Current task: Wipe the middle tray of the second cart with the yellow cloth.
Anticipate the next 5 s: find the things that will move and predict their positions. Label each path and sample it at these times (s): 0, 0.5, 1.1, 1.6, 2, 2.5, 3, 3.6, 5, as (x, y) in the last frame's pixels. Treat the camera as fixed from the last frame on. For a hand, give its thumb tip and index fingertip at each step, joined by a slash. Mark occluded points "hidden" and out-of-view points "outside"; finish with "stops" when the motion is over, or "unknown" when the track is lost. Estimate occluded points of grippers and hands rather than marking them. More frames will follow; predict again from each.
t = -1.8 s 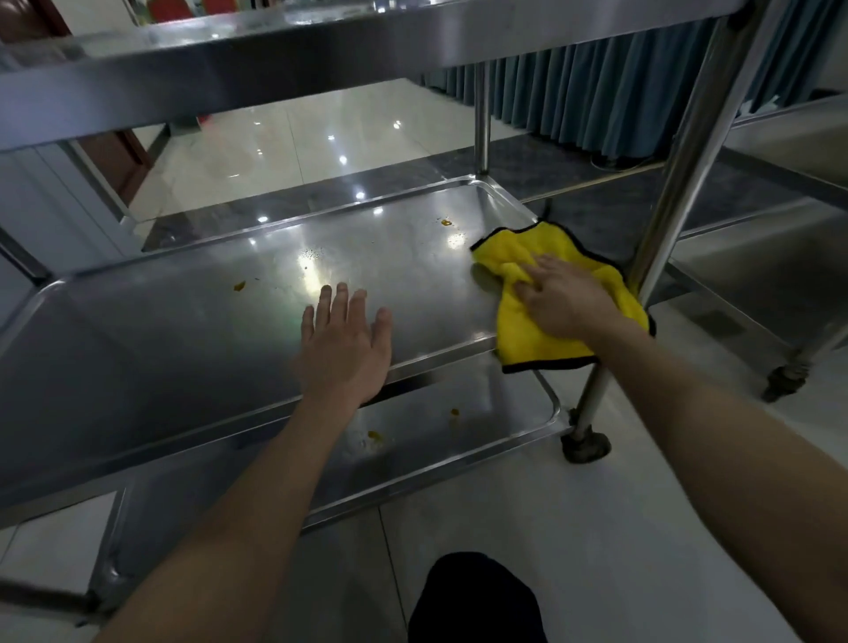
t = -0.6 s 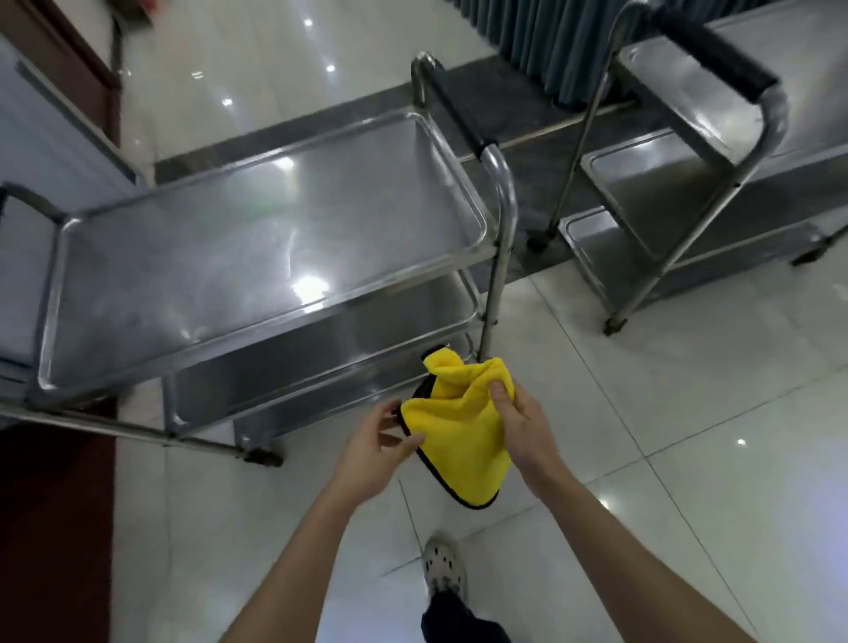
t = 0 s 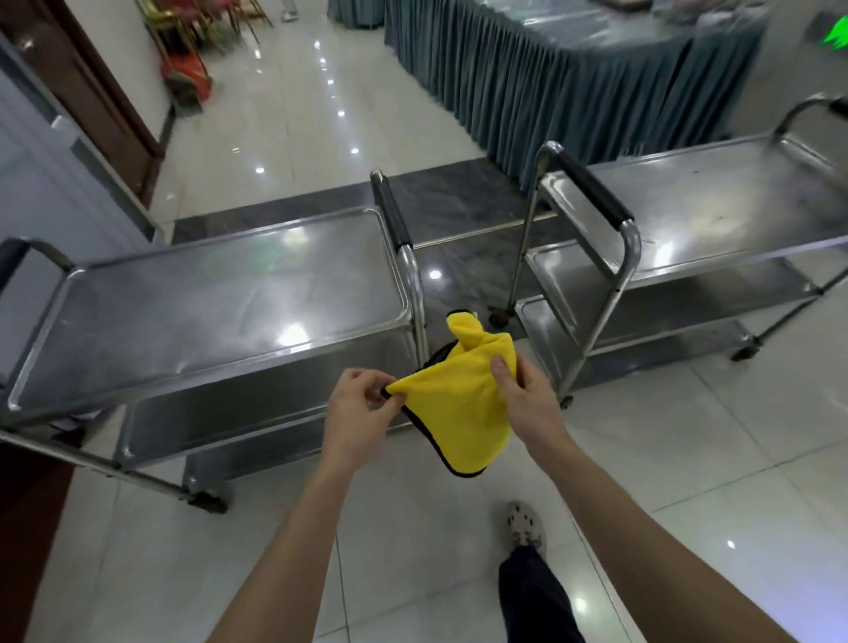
yellow cloth with black trim: (460, 398) (484, 207) (385, 108) (291, 140) (260, 178) (267, 208) (316, 214) (345, 268) (362, 306)
left hand: (403, 396)/(401, 387) (443, 203)/(433, 191) (353, 112)/(360, 104) (282, 160)/(281, 152) (270, 203)/(266, 200) (298, 208)/(289, 211) (336, 209)/(330, 219) (369, 263)/(356, 273) (382, 265)/(386, 264)
right hand: (494, 355)/(486, 359) (510, 188)/(510, 189) (396, 94)/(399, 94) (292, 129)/(288, 129) (250, 163)/(239, 166) (247, 206)/(242, 214) (299, 217)/(298, 222) (335, 267)/(333, 268) (381, 297)/(383, 312)

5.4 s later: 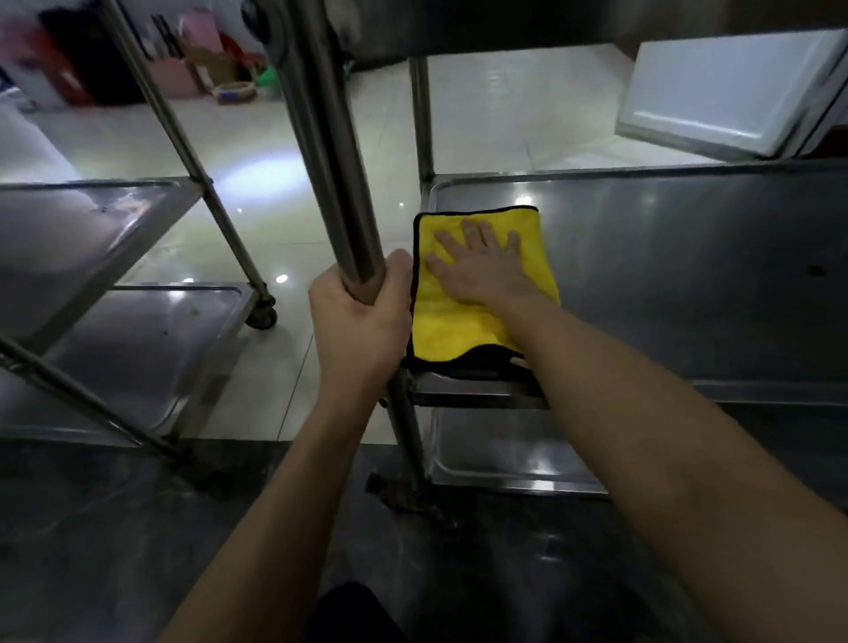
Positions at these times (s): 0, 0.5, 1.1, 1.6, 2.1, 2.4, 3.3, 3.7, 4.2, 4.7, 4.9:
yellow cloth with black trim: (482, 288) (509, 362) (511, 350) (600, 305) (560, 348) (489, 310) (611, 356) (684, 299) (727, 366) (733, 386) (771, 356)
left hand: (400, 256)/(390, 302) (403, 256)/(383, 308) (418, 246)/(394, 306) (415, 243)/(391, 303) (417, 246)/(389, 304) (410, 238)/(393, 300) (538, 294)/(508, 282) (551, 303)/(499, 267) (533, 298)/(484, 267) (527, 297)/(487, 270) (577, 300)/(520, 272)
right hand: (426, 254)/(444, 228) (443, 342)/(457, 295) (444, 333)/(452, 288) (547, 266)/(570, 238) (514, 332)/(506, 289) (438, 304)/(440, 267) (564, 325)/(564, 283) (641, 276)/(626, 243) (676, 344)/(633, 299) (689, 368)/(644, 309) (728, 341)/(716, 292)

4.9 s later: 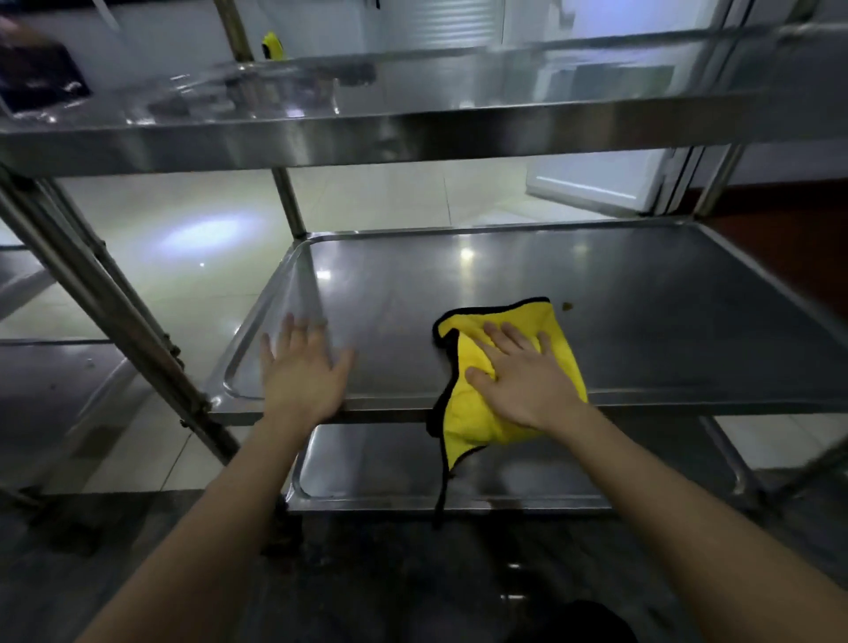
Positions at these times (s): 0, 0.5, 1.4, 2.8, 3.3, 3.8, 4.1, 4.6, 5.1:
yellow cloth with black trim: (506, 378) (527, 329) (513, 376) (620, 313) (603, 297) (702, 332) (781, 346) (791, 348) (694, 345)
left hand: (347, 339)/(322, 317) (433, 338)/(411, 311) (423, 332)/(401, 307) (578, 324)/(548, 300) (583, 320)/(548, 292) (586, 323)/(553, 297) (585, 320)/(552, 297) (590, 321)/(556, 296) (572, 319)/(544, 294)
right hand: (467, 367)/(472, 328) (489, 321)/(504, 293) (470, 374)/(477, 333) (584, 304)/(607, 285) (572, 293)/(592, 274) (657, 322)/(682, 299) (752, 331)/(779, 304) (750, 330)/(792, 307) (646, 317)/(660, 303)

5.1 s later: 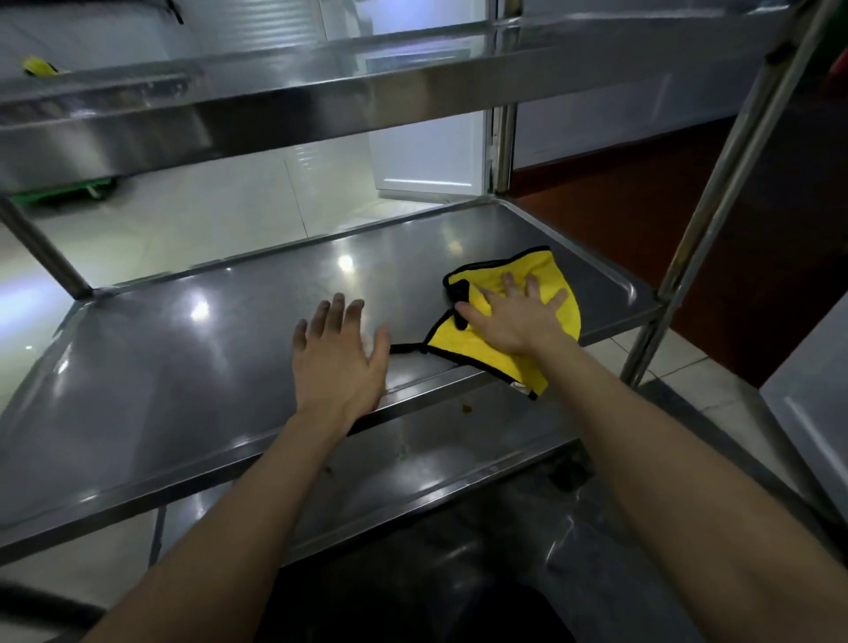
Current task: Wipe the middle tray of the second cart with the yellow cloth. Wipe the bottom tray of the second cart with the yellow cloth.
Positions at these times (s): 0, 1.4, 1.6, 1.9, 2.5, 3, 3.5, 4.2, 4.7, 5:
yellow cloth with black trim: (506, 318) (574, 306) (443, 352) (417, 361) (259, 581) (172, 545) (227, 573) (212, 550) (211, 497) (218, 519)
left hand: (378, 326)/(357, 305) (331, 343)/(309, 323) (334, 344)/(311, 323) (328, 334)/(312, 321) (143, 630)/(149, 621) outside/(56, 609) (75, 555)/(83, 573) (61, 545)/(66, 585) (60, 547)/(58, 581) (69, 557)/(64, 597)
right hand: (457, 304)/(475, 285) (522, 303)/(551, 273) (395, 369)/(406, 327) (382, 368)/(407, 361) (240, 599)/(282, 557) (139, 556)/(175, 510) (177, 601)/(199, 546) (158, 603)/(183, 536) (163, 525)/(190, 480) (163, 551)/(188, 499)

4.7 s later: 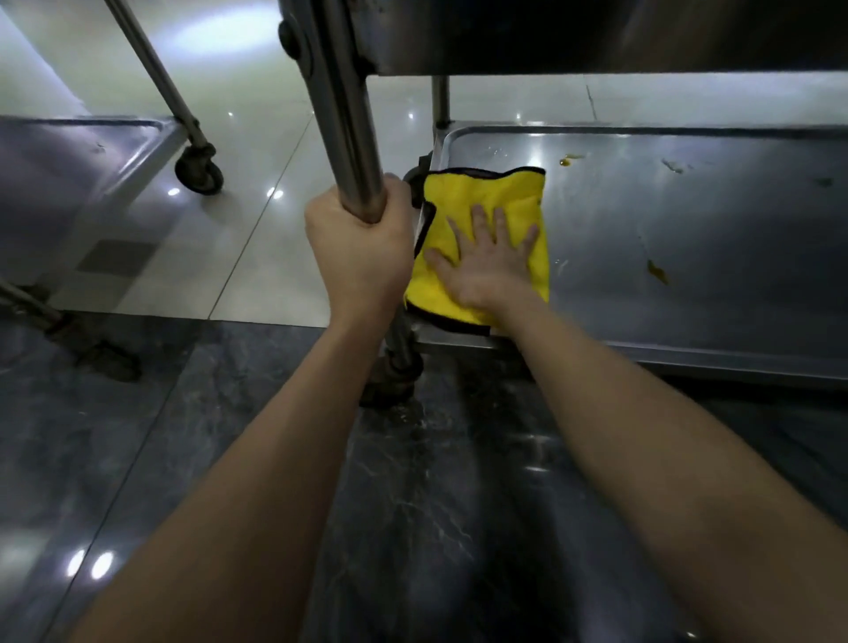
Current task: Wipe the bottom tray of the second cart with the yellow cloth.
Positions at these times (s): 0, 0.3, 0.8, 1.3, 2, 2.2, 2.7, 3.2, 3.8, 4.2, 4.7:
yellow cloth with black trim: (480, 248) (490, 274) (489, 303) (578, 269) (521, 312) (516, 304) (614, 309) (715, 314) (658, 299) (822, 316) outside
left hand: (391, 182)/(381, 225) (403, 197)/(387, 248) (402, 180)/(384, 235) (395, 177)/(384, 227) (423, 203)/(347, 185) (470, 297)/(484, 257) (504, 294)/(467, 267) (600, 266)/(567, 239) (587, 267)/(542, 229) (639, 276)/(589, 238) (794, 287)/(717, 245)
right hand: (430, 251)/(454, 221) (433, 278)/(453, 239) (437, 315)/(445, 274) (532, 259)/(558, 227) (483, 323)/(488, 280) (475, 324)/(475, 262) (582, 297)/(587, 251) (672, 308)/(677, 253) (626, 301)/(612, 258) (779, 290)/(800, 255) outside

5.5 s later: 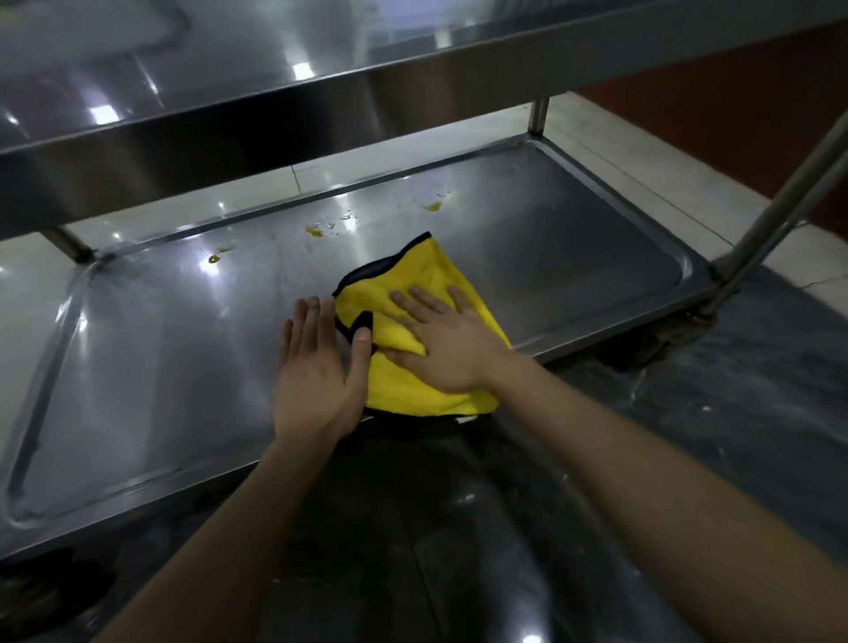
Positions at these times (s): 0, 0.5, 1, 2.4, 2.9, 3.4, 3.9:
yellow cloth with black trim: (421, 331) (582, 278) (620, 259) (361, 347) (325, 350) (190, 427) (118, 539)
left hand: (358, 331)/(321, 300) (478, 310)/(439, 275) (497, 310)/(446, 269) (201, 388)/(180, 347) (98, 421)/(72, 383) (83, 419)/(65, 381) (2, 564)/(25, 516)
right hand: (385, 356)/(381, 314) (552, 269)/(572, 240) (593, 244)/(613, 215) (326, 363)/(330, 317) (272, 359)/(293, 314) (189, 518)/(169, 431) (177, 577)/(144, 507)

